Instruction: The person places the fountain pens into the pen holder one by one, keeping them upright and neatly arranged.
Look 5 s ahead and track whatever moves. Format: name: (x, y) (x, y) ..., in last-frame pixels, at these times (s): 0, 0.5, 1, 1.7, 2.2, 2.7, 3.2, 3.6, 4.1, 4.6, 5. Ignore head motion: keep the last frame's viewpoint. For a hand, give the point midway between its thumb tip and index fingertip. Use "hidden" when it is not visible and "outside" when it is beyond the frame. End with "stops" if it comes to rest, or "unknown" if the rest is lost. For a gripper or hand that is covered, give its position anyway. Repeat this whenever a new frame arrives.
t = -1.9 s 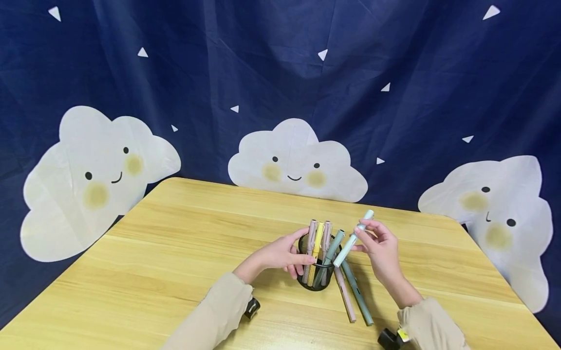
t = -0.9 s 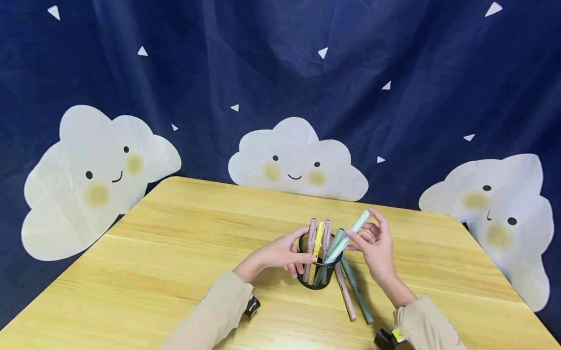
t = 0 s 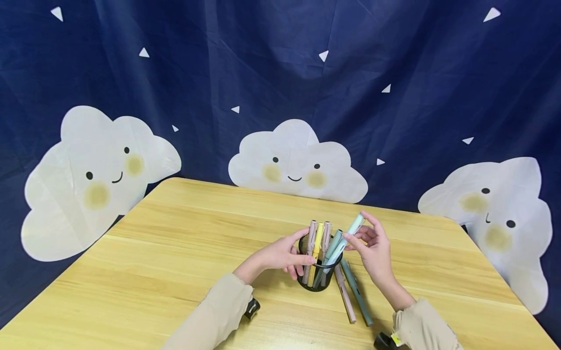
light blue fountain pen: (343, 241) (341, 243) (338, 245) (330, 247) (326, 251) (325, 254) (329, 254) stops
right hand: (355, 226) (354, 226) (350, 223) (340, 227) (332, 233) (330, 238) (334, 237) (341, 235) (345, 239) (348, 246) (348, 251)

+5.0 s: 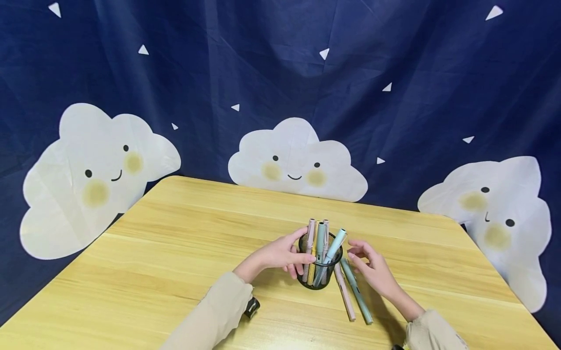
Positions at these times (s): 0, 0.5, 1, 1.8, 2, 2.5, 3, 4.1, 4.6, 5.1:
teal green fountain pen: (356, 290) (356, 290) (356, 290) (356, 290) (356, 289) (357, 290) (356, 290) (362, 289) (364, 288) (366, 283)
right hand: (348, 250) (348, 256) (347, 259) (343, 265) (343, 264) (344, 264) (343, 265) (345, 270) (348, 268) (352, 262)

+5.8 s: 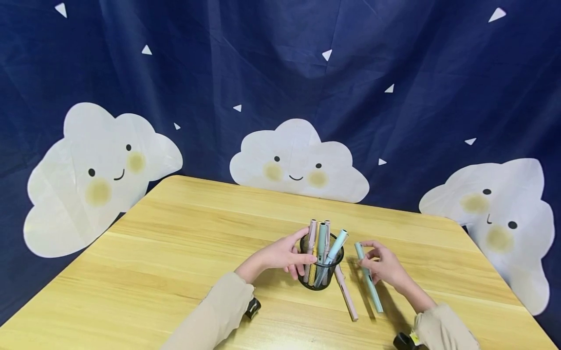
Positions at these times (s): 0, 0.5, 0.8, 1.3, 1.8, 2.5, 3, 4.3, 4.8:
teal green fountain pen: (369, 278) (368, 272) (368, 266) (369, 259) (369, 254) (366, 246) (361, 243) (352, 238) (351, 235)
right hand: (358, 255) (360, 249) (359, 247) (366, 239) (369, 235) (371, 229) (366, 227) (361, 224) (361, 222)

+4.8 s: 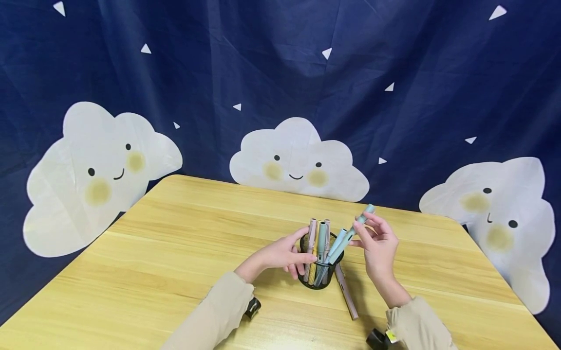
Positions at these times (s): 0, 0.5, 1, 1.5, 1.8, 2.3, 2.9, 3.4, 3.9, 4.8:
teal green fountain pen: (351, 234) (346, 236) (341, 241) (340, 244) (339, 246) (336, 249) (334, 254) stops
right hand: (361, 221) (355, 224) (347, 230) (350, 225) (348, 227) (347, 229) (346, 235) (349, 236) (344, 248) (341, 257)

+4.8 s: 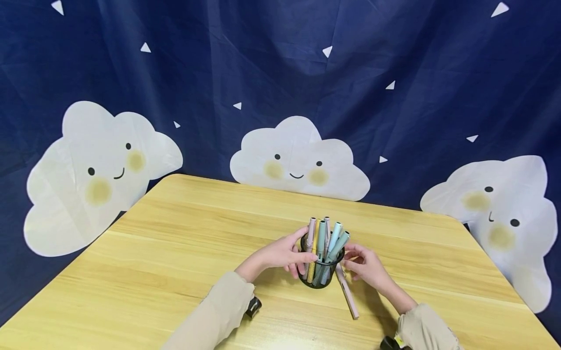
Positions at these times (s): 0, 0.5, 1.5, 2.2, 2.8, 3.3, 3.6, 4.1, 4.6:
pale pink fountain pen: (346, 289) (346, 289) (346, 289) (346, 289) (352, 291) (352, 290) (354, 289) (356, 285) (355, 280)
right hand: (342, 257) (339, 261) (334, 262) (333, 263) (334, 270) (338, 269) (341, 268) (344, 262) (346, 258)

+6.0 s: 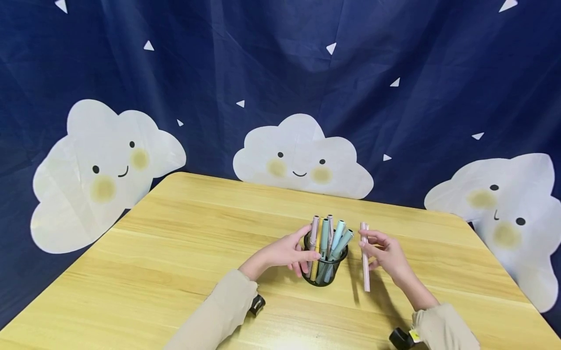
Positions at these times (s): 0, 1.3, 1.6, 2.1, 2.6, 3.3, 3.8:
pale pink fountain pen: (366, 258) (361, 234) (363, 229) (357, 229) (349, 235) (347, 235) (340, 244)
right hand: (358, 239) (372, 215) (379, 212) (376, 218) (361, 219) (356, 218) (346, 226)

